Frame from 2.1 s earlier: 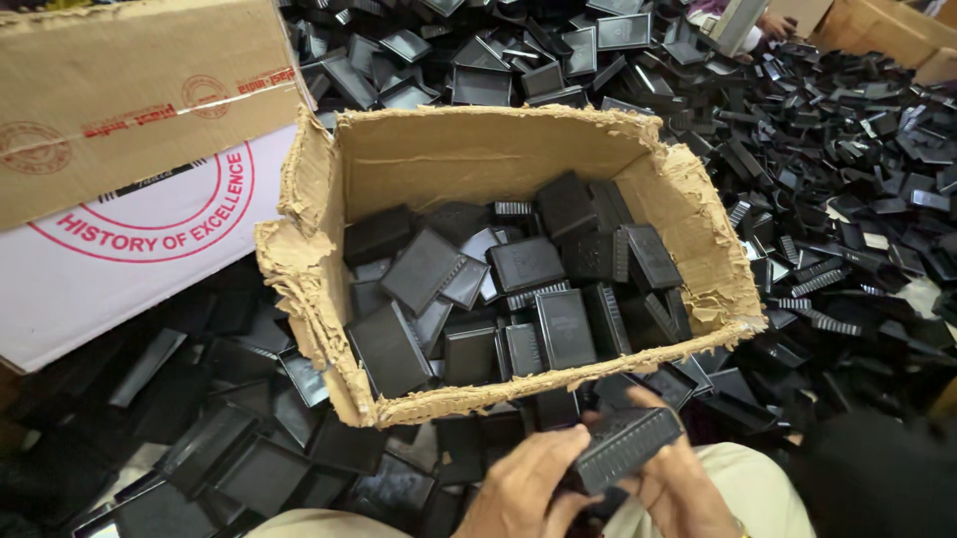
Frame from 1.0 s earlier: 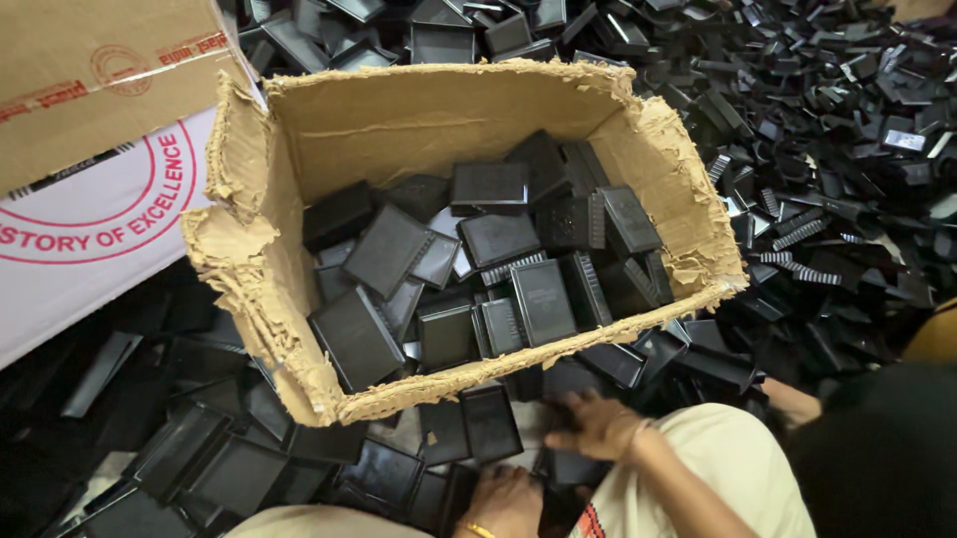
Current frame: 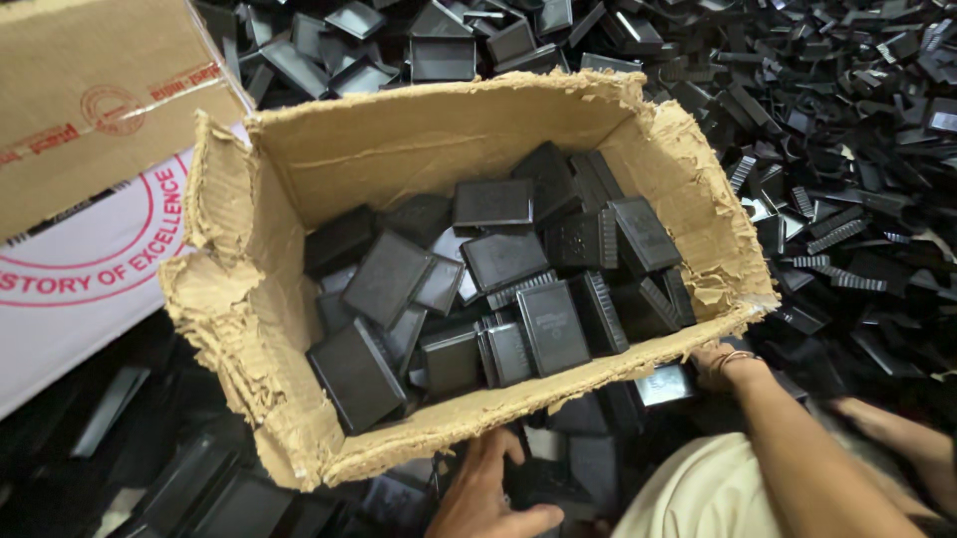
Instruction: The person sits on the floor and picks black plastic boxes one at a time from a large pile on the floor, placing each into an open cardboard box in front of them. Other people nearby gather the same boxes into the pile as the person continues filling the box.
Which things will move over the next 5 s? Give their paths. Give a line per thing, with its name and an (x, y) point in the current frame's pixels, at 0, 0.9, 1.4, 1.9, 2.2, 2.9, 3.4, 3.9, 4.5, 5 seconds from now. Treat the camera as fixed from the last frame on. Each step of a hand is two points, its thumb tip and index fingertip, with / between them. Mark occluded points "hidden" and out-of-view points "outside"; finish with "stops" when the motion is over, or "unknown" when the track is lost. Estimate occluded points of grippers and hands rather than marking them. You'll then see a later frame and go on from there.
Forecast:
torn open cardboard box: (467, 272) (467, 272) (467, 272) (467, 272) (467, 272) (496, 176) (523, 218) stops
black plastic box: (531, 481) (620, 474) (628, 485) (624, 463) (605, 210) (575, 186) stops
black plastic box: hidden hidden hidden hidden hidden hidden hidden (491, 397) (546, 405) (539, 464)
left hand: (550, 514)/(514, 457) (624, 532)/(597, 454) (599, 537)/(596, 468) (595, 503)/(581, 443) (504, 424)/(497, 413) (471, 315)/(466, 292) (251, 474)/(248, 461) outside outside outside/(200, 497)
right hand: (697, 368)/(684, 346) (634, 526)/(647, 412) (654, 507)/(660, 421) (660, 457)/(655, 392) (608, 350)/(692, 212) (559, 251)/(561, 207) (533, 414)/(508, 393) (479, 472)/(469, 436) (524, 450)/(516, 388) (564, 490)/(544, 423)

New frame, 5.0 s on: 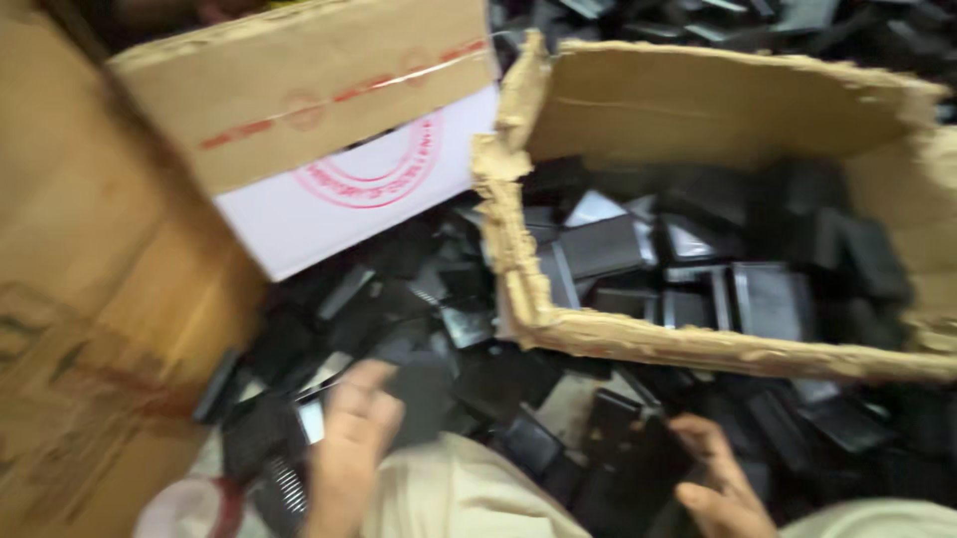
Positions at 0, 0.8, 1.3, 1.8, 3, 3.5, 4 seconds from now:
black plastic box: (646, 471) (621, 477) (651, 473) (865, 142) (761, 182) stops
black plastic box: hidden hidden hidden hidden (628, 466) (618, 439) (616, 468)
left hand: (388, 406)/(387, 374) (641, 533)/(632, 463) (633, 483)/(640, 446) (408, 342)/(396, 328) (466, 373)/(475, 324) (477, 367)/(481, 318) (605, 514)/(621, 446)
right hand: (684, 495)/(674, 427) (652, 526)/(675, 457) (675, 500)/(688, 422) (789, 357)/(839, 307) (631, 487)/(650, 438) (645, 471)/(658, 420) (656, 504)/(658, 420)

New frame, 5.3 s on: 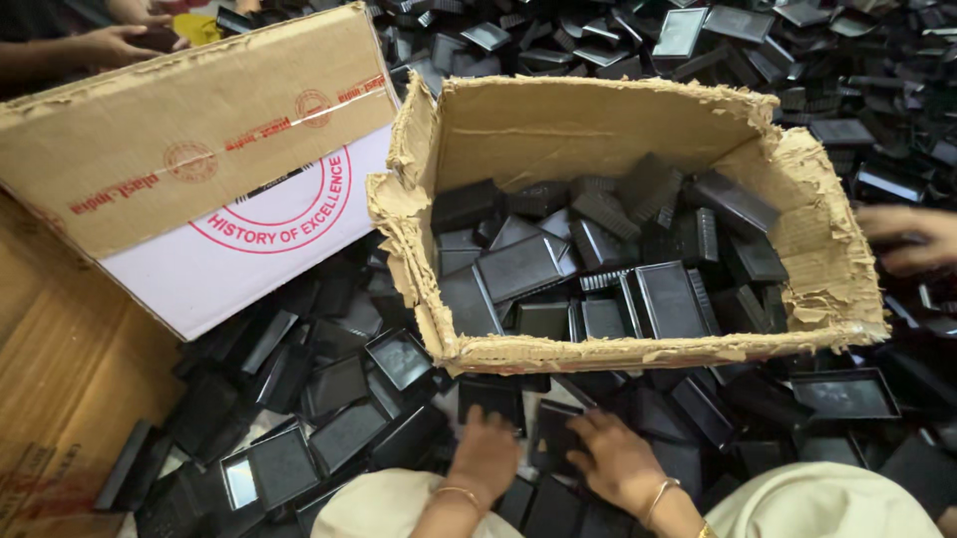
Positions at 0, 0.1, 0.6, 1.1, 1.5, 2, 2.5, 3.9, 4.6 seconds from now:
black plastic box: (490, 403) (491, 406) (558, 435) (549, 439) (603, 464) (620, 466) (729, 372) (699, 293) (699, 293)
left hand: (507, 458)/(505, 454) (521, 445)/(520, 440) (533, 471)/(517, 380) (494, 437)/(508, 400) (590, 504)/(587, 436) (612, 530)/(618, 455) (571, 447)/(554, 403) (549, 400)/(556, 392) (584, 425)/(577, 409)
right hand: (567, 451)/(566, 419) (598, 447)/(604, 421) (606, 479)/(617, 425) (739, 439)/(750, 406) (645, 509)/(638, 417) (661, 465)/(670, 397) (785, 396)/(772, 357) (646, 405)/(691, 419) (647, 463)/(656, 423)

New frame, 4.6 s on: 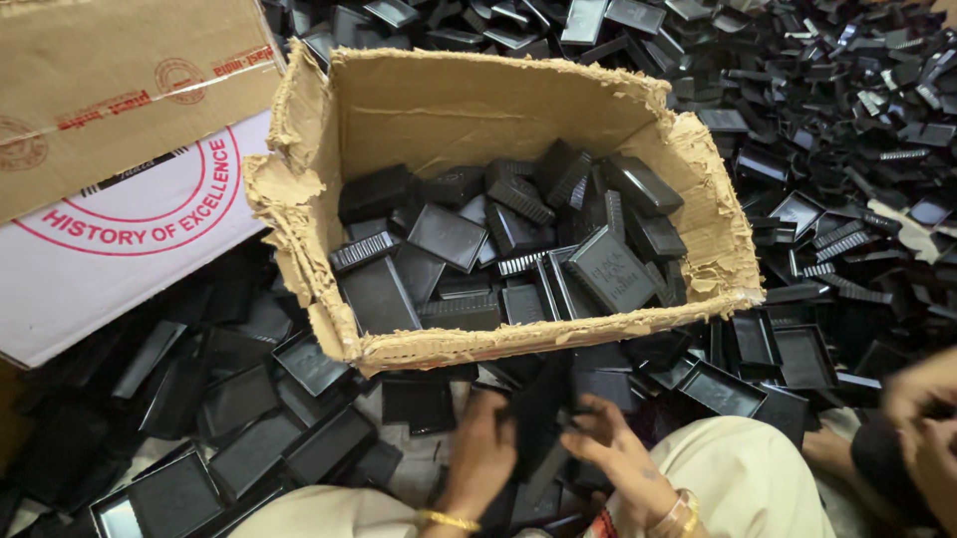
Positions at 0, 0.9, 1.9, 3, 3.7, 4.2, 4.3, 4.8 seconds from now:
black plastic box: (538, 418) (568, 427) (522, 280) stops
black plastic box: hidden hidden (487, 414) (521, 403) (510, 413) (526, 427) (599, 442) (567, 425)
left hand: (513, 411)/(506, 396) (566, 475)/(558, 416) (500, 469)/(484, 396) (524, 445)/(510, 411) (496, 438)/(496, 409) (569, 486)/(557, 413) (589, 503)/(584, 429) (547, 473)/(533, 385)
right hand: (575, 439)/(582, 400) (609, 436)/(615, 366) (798, 261)/(832, 252) (686, 359)/(699, 331) (689, 329)/(697, 317) (697, 407)/(735, 405) (623, 444)/(638, 424) (583, 454)/(589, 374)

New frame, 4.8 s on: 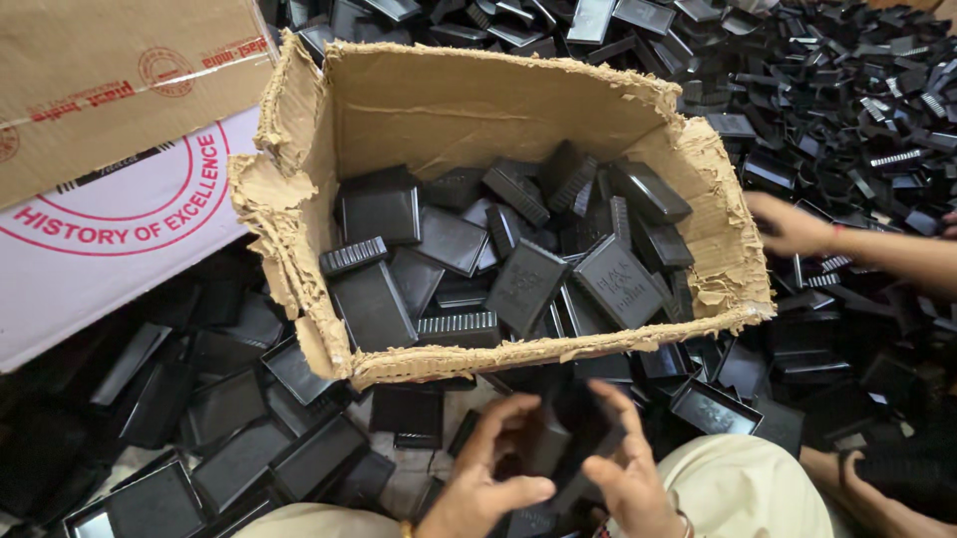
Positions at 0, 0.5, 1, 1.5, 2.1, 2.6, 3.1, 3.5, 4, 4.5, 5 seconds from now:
black plastic box: (568, 441) (559, 447) (550, 444) (576, 445) (454, 235) stops
black plastic box: hidden hidden hidden hidden (510, 445) (490, 445) (479, 453) (556, 480) (557, 462) (564, 456) (601, 433)
left hand: (546, 493)/(533, 399) (557, 506)/(555, 433) (550, 499)/(551, 433) (527, 464)/(526, 420) (485, 457)/(502, 421) (471, 420)/(501, 391) (456, 434)/(460, 396) (543, 490)/(534, 424) (563, 490)/(551, 417) (577, 489)/(555, 420) (535, 470)/(526, 423)
right hand: (585, 472)/(591, 386) (579, 487)/(586, 394) (564, 484)/(577, 391) (601, 453)/(607, 413) (747, 320)/(761, 293) (748, 342)/(795, 305) (614, 477)/(645, 371) (579, 463)/(582, 398) (573, 442)/(576, 402) (583, 440)/(584, 391) (628, 433)/(634, 390)

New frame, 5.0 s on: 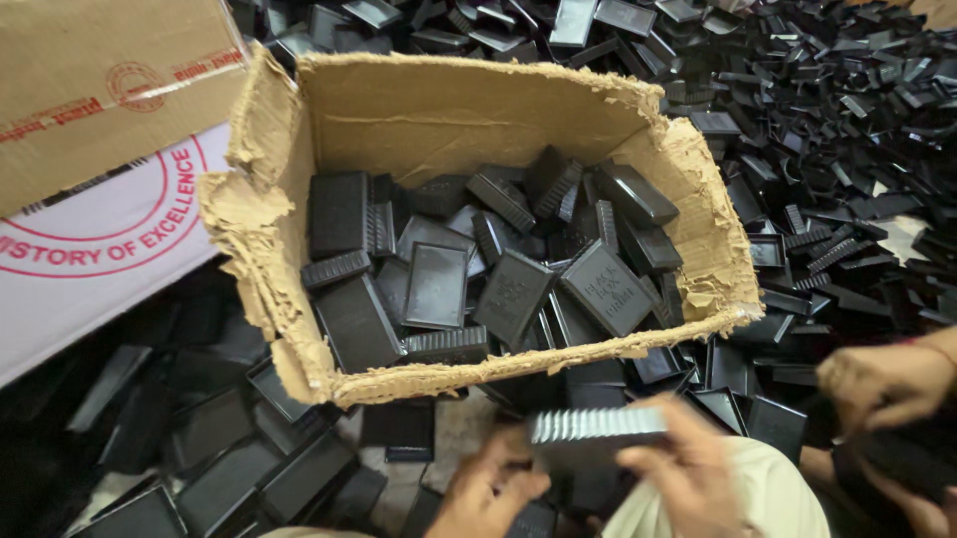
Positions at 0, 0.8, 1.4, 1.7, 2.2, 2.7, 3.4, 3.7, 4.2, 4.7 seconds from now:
black plastic box: (595, 441) (537, 242) stops
black plastic box: hidden hidden (519, 434) (538, 447) (580, 452) (588, 443) (402, 210) stops
left hand: (530, 481)/(520, 432) (493, 458)/(498, 410) (521, 481)/(508, 414) (552, 492)/(522, 410) (592, 520)/(567, 426) (549, 477)/(539, 428) (538, 480)/(527, 469) (576, 459)/(572, 448) (574, 474)/(569, 457) (548, 502)/(541, 410)
right hand: (622, 441)/(626, 397) (722, 351)/(737, 342) (693, 374)/(705, 326) (707, 448)/(732, 353) (628, 467)/(638, 376) (615, 445)/(619, 398) (727, 324)/(727, 311) (704, 354)/(709, 339) (726, 333)/(748, 313) (649, 438)/(598, 417)

